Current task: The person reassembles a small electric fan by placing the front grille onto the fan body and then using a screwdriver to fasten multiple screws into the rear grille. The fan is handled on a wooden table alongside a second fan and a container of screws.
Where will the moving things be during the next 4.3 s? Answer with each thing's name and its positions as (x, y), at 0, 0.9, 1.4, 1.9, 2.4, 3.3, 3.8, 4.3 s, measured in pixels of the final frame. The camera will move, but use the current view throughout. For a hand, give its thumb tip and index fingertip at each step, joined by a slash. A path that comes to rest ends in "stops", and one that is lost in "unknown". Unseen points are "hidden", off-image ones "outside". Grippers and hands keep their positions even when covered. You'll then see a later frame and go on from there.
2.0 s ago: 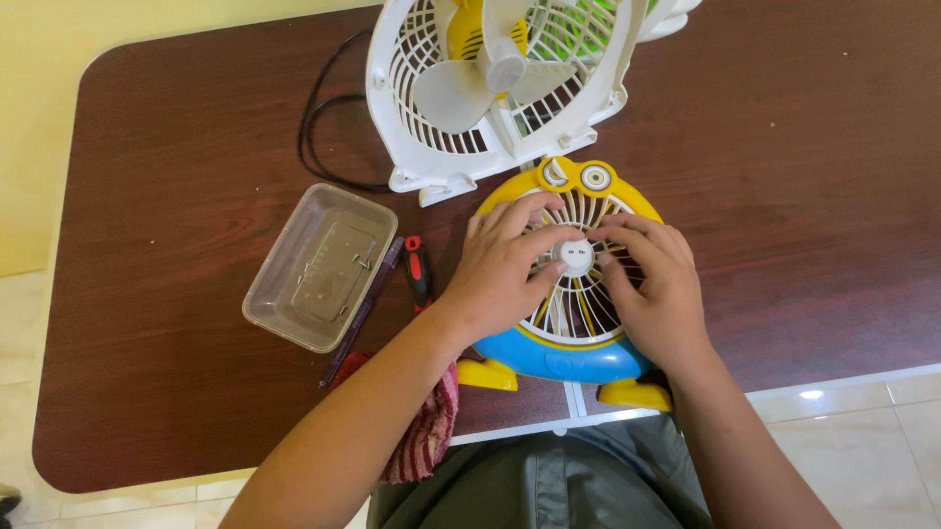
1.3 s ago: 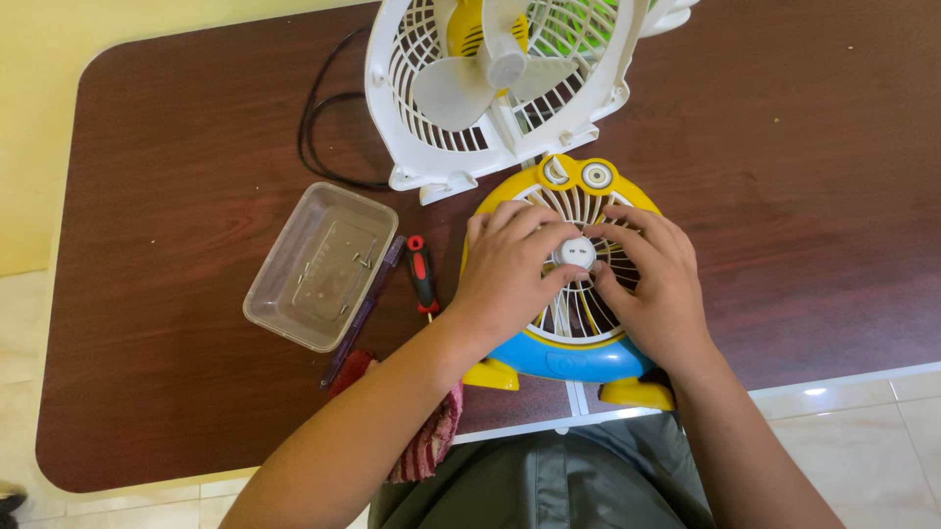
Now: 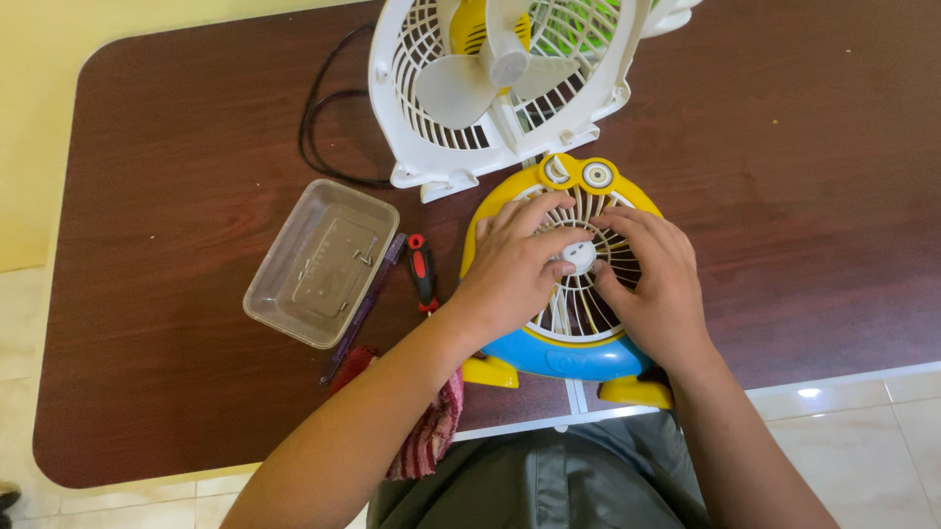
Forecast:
left hand: (573, 274)/(588, 238) (572, 273)/(576, 239) (552, 227)/(556, 190) (550, 226)/(552, 190) (555, 230)/(555, 194) (565, 234)/(564, 201) (554, 229)/(555, 197) (554, 230)/(550, 195)
right hand: (600, 269)/(602, 222) (607, 265)/(608, 218) (650, 240)/(627, 232) (655, 240)/(635, 264) (650, 242)/(633, 263) (825, 331)/(876, 231) (771, 327)/(827, 218) (730, 255)/(788, 134)

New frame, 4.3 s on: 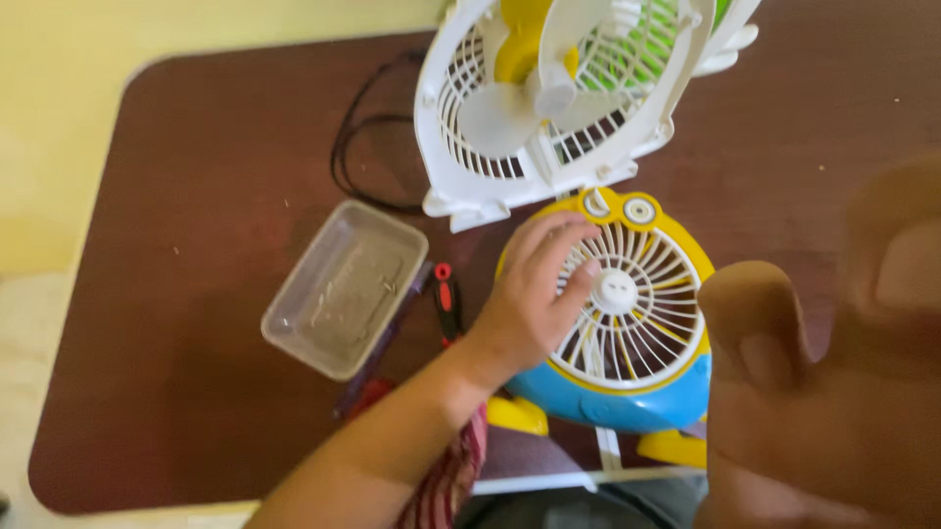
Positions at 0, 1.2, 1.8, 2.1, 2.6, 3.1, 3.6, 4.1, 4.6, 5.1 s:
yellow and blue fan front grille: (610, 312) (636, 316) (618, 304) (601, 297) (605, 300) (591, 304) (594, 299) (591, 298) (583, 312) (601, 323)
left hand: (594, 267)/(591, 231) (622, 265)/(616, 227) (608, 257)/(603, 218) (586, 254)/(583, 219) (590, 258)/(587, 223) (579, 266)/(577, 229) (577, 264)/(576, 229) (574, 261)/(574, 226) (570, 274)/(571, 239) (583, 282)/(581, 247)
right hand: (817, 323)/(878, 195) (784, 263)/(843, 157) (809, 305)/(867, 188) (810, 352)/(855, 219) (780, 305)/(810, 136) (804, 248)/(828, 54) (849, 409)/(817, 177) outside outside outside

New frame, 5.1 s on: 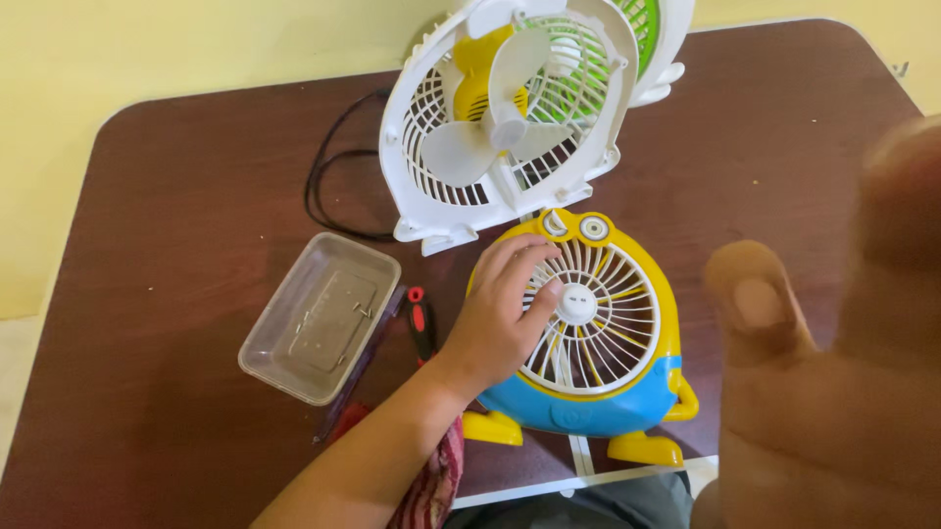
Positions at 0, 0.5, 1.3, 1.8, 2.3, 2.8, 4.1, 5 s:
yellow and blue fan front grille: (575, 325) (571, 304) (578, 313) (581, 313) (570, 312) stops
pink striped sock: (431, 482) (431, 482) (431, 482) (431, 482) (412, 451) (392, 450) (181, 415) (181, 415)
clear plastic screw container: (319, 317) (319, 317) (319, 317) (319, 317) (319, 317) (319, 317) (322, 290) (294, 325)
red and black screwdriver: (422, 329) (422, 329) (422, 329) (422, 329) (422, 329) (422, 329) (422, 329) (338, 321)
purple toothbrush: (363, 363) (363, 363) (363, 363) (363, 363) (363, 363) (363, 363) (363, 363) (330, 342)
left hand: (556, 285)/(553, 252) (558, 268)/(554, 235) (563, 287)/(562, 254) (484, 363)/(474, 321) (423, 518)/(405, 418) (371, 461)/(378, 443) (316, 379)/(293, 334) (278, 414)/(281, 396)
right hand: (846, 323)/(876, 121) (818, 314)/(832, 116) (640, 293)/(649, 248) (644, 308)/(646, 261) (544, 379)/(521, 347) (465, 413)/(410, 381) (450, 376)/(426, 338) (376, 361)/(346, 318)

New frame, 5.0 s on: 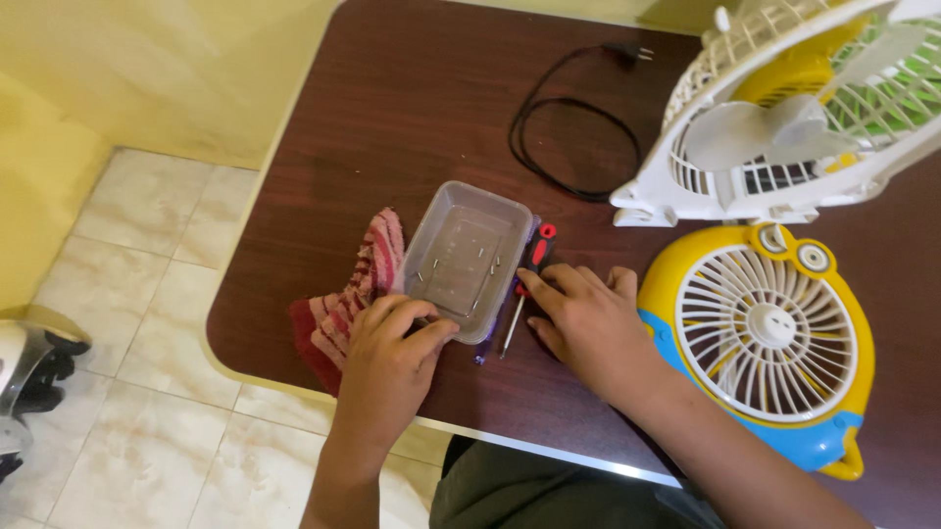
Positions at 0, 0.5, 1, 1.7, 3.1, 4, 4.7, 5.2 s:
yellow and blue fan front grille: (757, 347) (757, 347) (751, 343) (760, 345) (758, 363) outside outside (860, 310)
white fan body with blades: (787, 121) (787, 121) (787, 121) (798, 115) (820, 124) (744, 166) (749, 249) (697, 227)
red and black screwdriver: (528, 275) (549, 246) stops
left hand: (441, 338)/(451, 323) (464, 356)/(455, 310) (651, 347)/(643, 302) (632, 175)/(643, 150) (676, 165)/(661, 160) (622, 174)/(612, 188) (632, 241)/(623, 252) (646, 227)/(627, 188)
right hand: (535, 324)/(523, 273) (571, 348)/(565, 292) (851, 350)/(873, 306) (876, 219)/(916, 150) (834, 304)/(854, 256) outside outside outside

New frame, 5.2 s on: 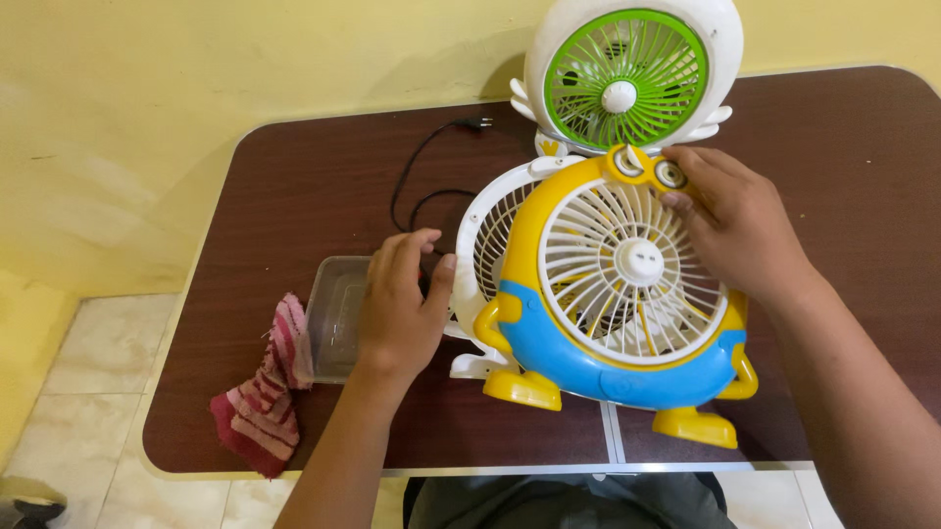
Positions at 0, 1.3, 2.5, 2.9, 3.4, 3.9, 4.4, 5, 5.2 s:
yellow and blue fan front grille: (625, 282) (577, 254) (570, 261) (571, 263) (570, 261) (569, 265) (568, 263) (583, 258) (581, 255)
white fan body with blades: (497, 250) (479, 315) hidden hidden hidden hidden hidden hidden hidden
left hand: (454, 260)/(440, 234) (480, 269)/(462, 224) (477, 279)/(459, 234) (478, 277)/(457, 236) (474, 275)/(455, 234) (458, 274)/(461, 310) (460, 273)/(475, 295) (486, 269)/(482, 285) (488, 239)/(476, 262)
right hand: (664, 193)/(667, 149) (698, 276)/(670, 245) (694, 287)/(686, 236) (688, 295)/(684, 241) (689, 293)/(683, 240) (693, 311)/(658, 327) (691, 304)/(653, 324) (674, 224)/(653, 234) (663, 218)/(649, 231)

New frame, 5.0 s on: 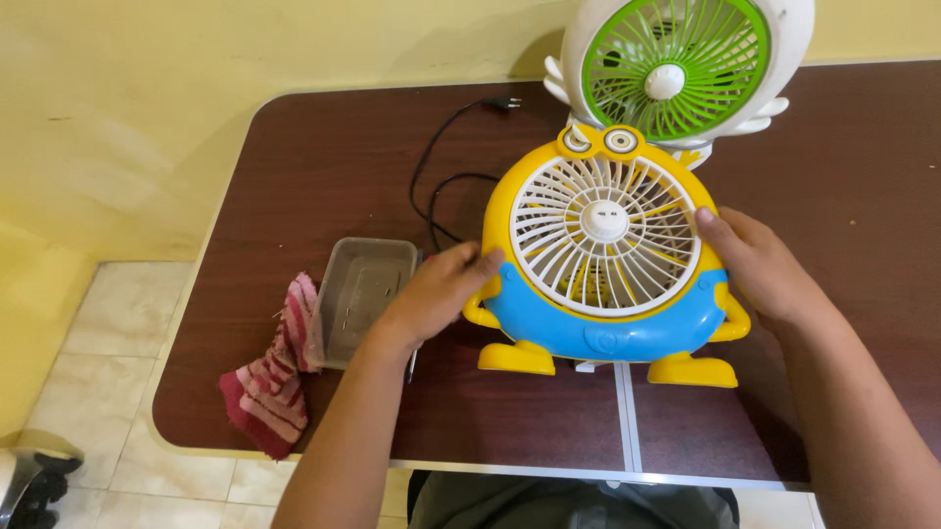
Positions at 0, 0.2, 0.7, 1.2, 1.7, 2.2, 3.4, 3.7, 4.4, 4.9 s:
yellow and blue fan front grille: (604, 245) (602, 242) (590, 239) (598, 238) (601, 235) (599, 233) (602, 233) (596, 229) (616, 193) (624, 209)
white fan body with blades: hidden hidden hidden hidden hidden hidden hidden hidden (616, 202) (606, 218)
left hand: (502, 253)/(495, 270) (505, 221)/(489, 245) (468, 242)/(451, 244) (514, 350)/(462, 272) (509, 347)/(458, 270) (487, 200)/(477, 194) (539, 140)/(539, 165) (533, 166)/(524, 177) (538, 164)/(521, 127) (552, 186)/(525, 130)
right hand: (704, 214)/(679, 223) (693, 207)/(675, 220) (759, 223)/(722, 233) (692, 357)/(718, 285) (707, 350)/(727, 281) (712, 184)/(684, 185) (648, 140)/(634, 159) (668, 166)/(652, 164) (711, 153)/(704, 115) (638, 249)/(645, 195)

